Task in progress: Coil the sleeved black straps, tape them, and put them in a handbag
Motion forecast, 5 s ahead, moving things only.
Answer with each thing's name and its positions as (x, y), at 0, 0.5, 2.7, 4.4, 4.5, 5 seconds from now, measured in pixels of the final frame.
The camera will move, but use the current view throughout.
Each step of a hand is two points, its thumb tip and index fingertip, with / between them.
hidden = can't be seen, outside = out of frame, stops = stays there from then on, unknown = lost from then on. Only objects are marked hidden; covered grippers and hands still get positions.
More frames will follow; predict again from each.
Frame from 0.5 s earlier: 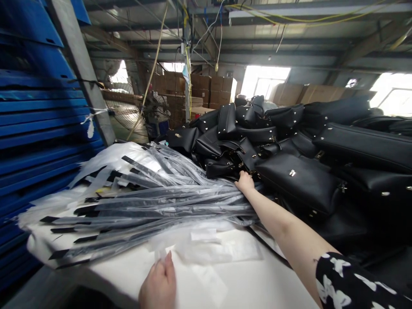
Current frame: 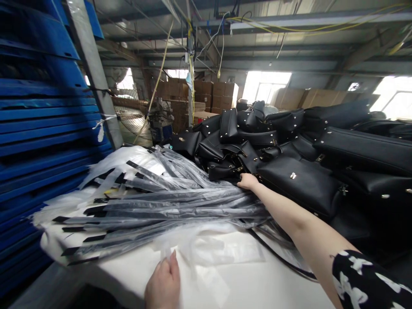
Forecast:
translucent plastic sleeve: (167, 251) (169, 251) outside hidden hidden outside
pair of black straps: hidden (261, 183) outside outside outside outside
right hand: (239, 184)/(240, 180) (247, 183)/(248, 181) outside outside outside outside

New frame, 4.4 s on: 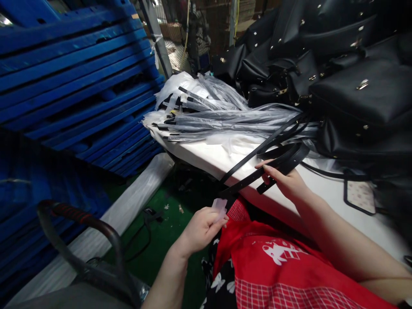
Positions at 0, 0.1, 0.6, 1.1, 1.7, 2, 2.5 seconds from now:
translucent plastic sleeve: (219, 208) (220, 207) (233, 208) (232, 205) (236, 210) (235, 211) (235, 203)
pair of black straps: (274, 163) (275, 163) (264, 166) (268, 159) (270, 160) (257, 159) (260, 163)
left hand: (227, 221)/(227, 231) (228, 221)/(228, 232) (240, 217)/(235, 226) (242, 213)/(236, 216) (248, 216)/(241, 219) (249, 212)/(242, 217) (236, 205)/(237, 187)
right hand: (266, 167)/(257, 168) (265, 169)/(255, 169) (247, 184)/(240, 186) (304, 164)/(270, 178) (285, 177)/(259, 190) (251, 190)/(241, 200) (243, 187)/(243, 186)

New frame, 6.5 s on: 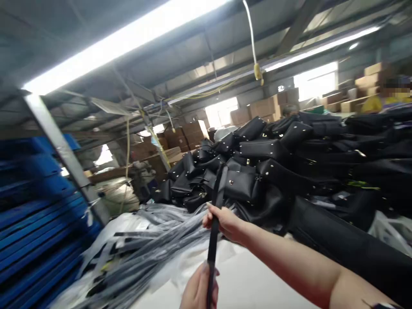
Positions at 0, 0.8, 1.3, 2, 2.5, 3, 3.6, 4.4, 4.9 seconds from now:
translucent plastic sleeve: (211, 270) (186, 258) (182, 261) (166, 263) (257, 211) (216, 225) (227, 228) stops
pair of black straps: (214, 230) (192, 209) (187, 230) (182, 265) (257, 211) (216, 225) (227, 228) stops
translucent plastic sleeve: hidden hidden hidden hidden hidden (213, 254) (213, 254) (216, 302) outside
black strap: (209, 241) (209, 241) (209, 241) (209, 241) (209, 241) (209, 241) (190, 257) (172, 287) (172, 287)
left hand: (208, 264)/(217, 276) (193, 211)/(203, 222) (191, 202)/(201, 214) unknown
right hand: (207, 203)/(209, 220) (193, 174)/(191, 189) (190, 167)/(190, 183) (302, 297)/(301, 288) (296, 196)/(293, 193) (273, 204)/(272, 194) (243, 250)/(239, 244) outside (259, 259)/(256, 264)

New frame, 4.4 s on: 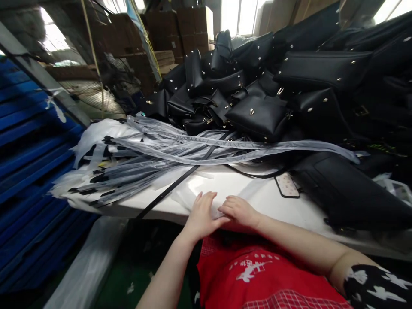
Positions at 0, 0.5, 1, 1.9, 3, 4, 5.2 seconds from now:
translucent plastic sleeve: (216, 206) (220, 218) (195, 260) (200, 238) (209, 235) (216, 225) (217, 229)
left hand: (225, 219)/(219, 196) (211, 233)/(207, 242) outside (195, 206)/(197, 205) (211, 229)/(207, 234) (220, 234)/(225, 235) (225, 239)/(230, 243)
right hand: (221, 218)/(219, 213) (257, 186)/(253, 188) (216, 204)/(212, 210) (216, 285)/(205, 269) (216, 236)/(217, 236) (221, 220)/(220, 219) (223, 216)/(222, 219)

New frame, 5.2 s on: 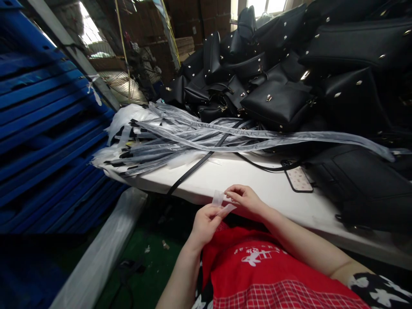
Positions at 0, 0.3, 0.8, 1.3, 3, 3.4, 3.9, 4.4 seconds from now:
translucent plastic sleeve: (220, 203) (217, 203) (219, 202) (205, 197) (189, 206) (197, 221) (155, 224) (164, 215)
black strap: (193, 170) (193, 170) (193, 170) (193, 170) (193, 170) (193, 170) (190, 177) (198, 178)
black strap: (265, 169) (265, 169) (265, 169) (236, 166) (220, 145) (212, 149) (211, 146) (210, 146)
left hand: (226, 212)/(230, 217) (223, 211)/(222, 216) (224, 210)/(224, 219) (210, 204)/(212, 212) (195, 215)/(197, 220) (201, 231)/(198, 241) (158, 211)/(165, 211) (167, 211)/(173, 214)
right hand: (227, 194)/(226, 197) (225, 212)/(223, 204) (229, 187)/(227, 187) (240, 167)/(238, 170) (208, 186)/(214, 194) (196, 173)/(194, 181) (187, 187)/(185, 196) (190, 193)/(192, 196)

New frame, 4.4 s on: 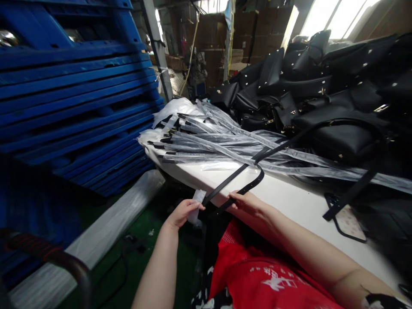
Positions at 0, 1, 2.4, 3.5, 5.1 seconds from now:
translucent plastic sleeve: (196, 207) (191, 211) (220, 226) (236, 221) (252, 227)
black strap: (227, 182) (260, 192) (255, 206) (257, 193) (267, 190)
black strap: (267, 154) (327, 155) (293, 162) (299, 172) (310, 163)
left hand: (202, 204)/(203, 209) (198, 216)/(200, 220) (223, 241)/(226, 247) (242, 235)/(238, 238) (258, 218)/(256, 230)
right hand: (229, 195)/(229, 198) (244, 224)/(238, 226) (259, 189)/(250, 190) (302, 184)/(279, 194) (262, 190)/(258, 207)

